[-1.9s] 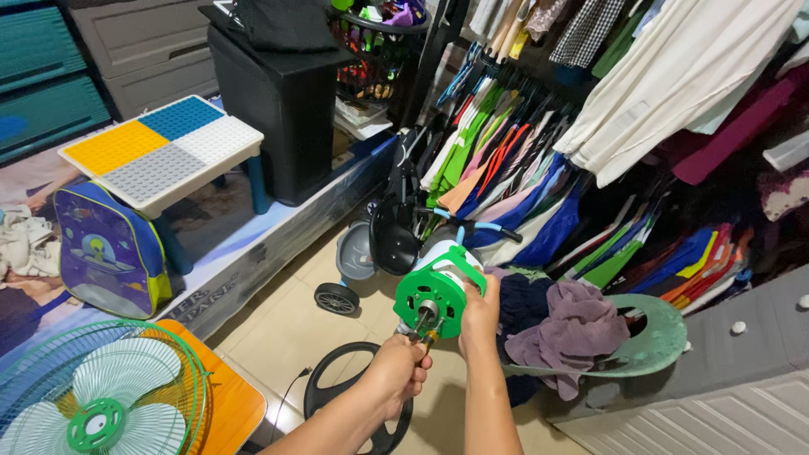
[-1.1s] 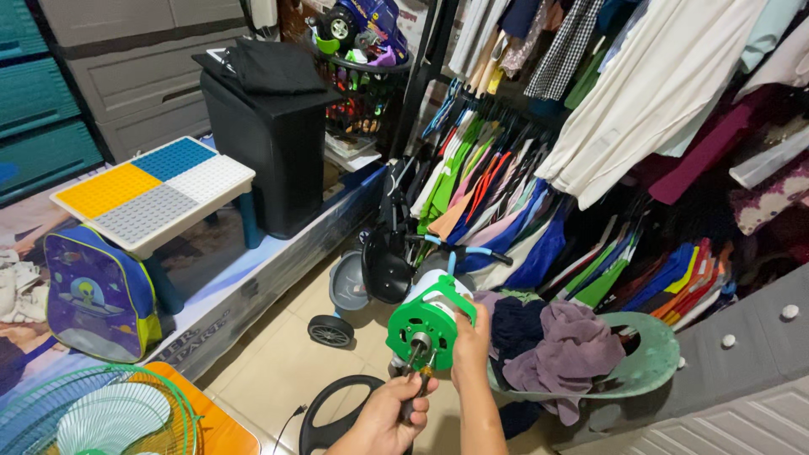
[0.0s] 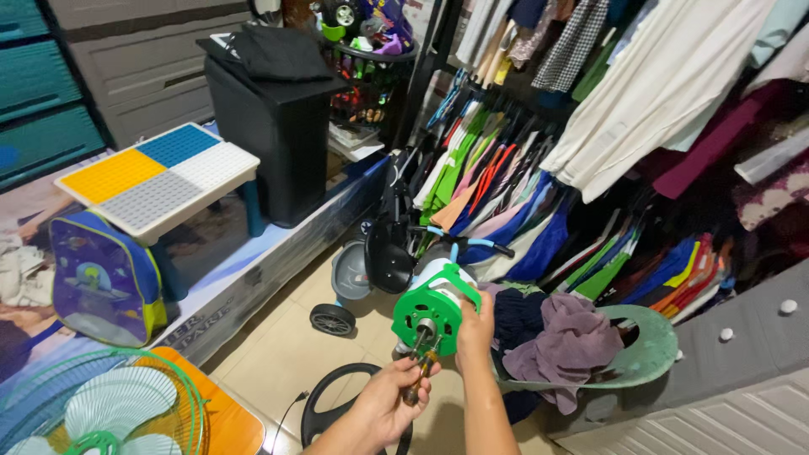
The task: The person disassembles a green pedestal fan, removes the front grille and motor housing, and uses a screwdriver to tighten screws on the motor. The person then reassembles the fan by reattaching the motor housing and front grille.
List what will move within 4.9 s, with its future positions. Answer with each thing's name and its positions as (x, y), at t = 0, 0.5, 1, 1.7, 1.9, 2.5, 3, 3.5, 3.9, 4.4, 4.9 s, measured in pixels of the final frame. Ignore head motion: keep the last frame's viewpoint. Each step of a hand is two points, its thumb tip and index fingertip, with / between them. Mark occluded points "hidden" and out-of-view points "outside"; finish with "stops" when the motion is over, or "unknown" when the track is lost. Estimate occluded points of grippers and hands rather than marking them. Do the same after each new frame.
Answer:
black and yellow screwdriver: (421, 375) (422, 356) (411, 370) outside outside outside hidden hidden hidden hidden hidden
green rear fan grille with open hub: (94, 437) (94, 437) (94, 437) (94, 437) outside outside (58, 451) (109, 434) (127, 420) (175, 414) (373, 396)
left hand: (418, 367)/(430, 359) (422, 370)/(412, 358) (408, 381)/(396, 362) outside outside outside outside outside outside (136, 393)/(155, 390) (281, 384)/(295, 382)
right hand: (464, 300)/(465, 293) (464, 303)/(466, 296) (468, 298)/(478, 295) outside/(126, 454) outside/(168, 436) (215, 447)/(220, 432) (211, 451)/(223, 434) outside/(253, 438) (276, 448)/(287, 421) outside outside

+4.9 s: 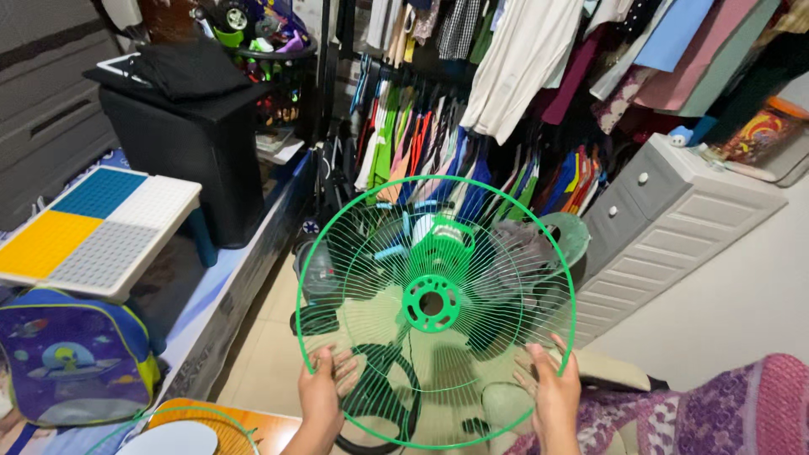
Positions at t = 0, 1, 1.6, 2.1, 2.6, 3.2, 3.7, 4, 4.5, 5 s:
green rear fan grille with open hub: (432, 305) (440, 279) (440, 272) stops
left hand: (324, 353)/(334, 350) (336, 284)/(343, 284) (340, 275)/(347, 273) (343, 259)/(349, 259) (346, 239)/(352, 241) (350, 231)/(354, 233) (349, 233)/(349, 236) (351, 233)/(347, 234) (353, 236)/(346, 238) (351, 243)/(340, 240)
right hand: (541, 351)/(552, 338) (545, 291)/(544, 282) (542, 285)/(543, 277) (542, 307)/(544, 299) (529, 316)/(531, 310) (522, 314)/(523, 312) (519, 313)/(519, 309) (519, 310)/(522, 307) (516, 311)/(526, 308) (518, 318)/(543, 317)

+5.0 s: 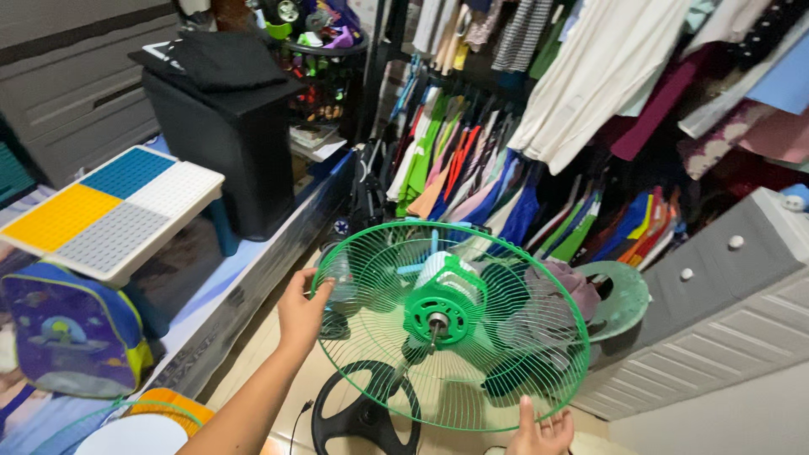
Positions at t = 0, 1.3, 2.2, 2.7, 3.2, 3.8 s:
green rear fan grille with open hub: (440, 324) hidden hidden hidden (458, 341) (458, 341)
green ring lock nut: hidden outside outside outside outside (403, 444)
left hand: (330, 281)/(321, 275) outside outside outside outside (395, 431)/(398, 407)
right hand: (529, 399)/(562, 403) outside outside outside outside (393, 453)/(426, 421)

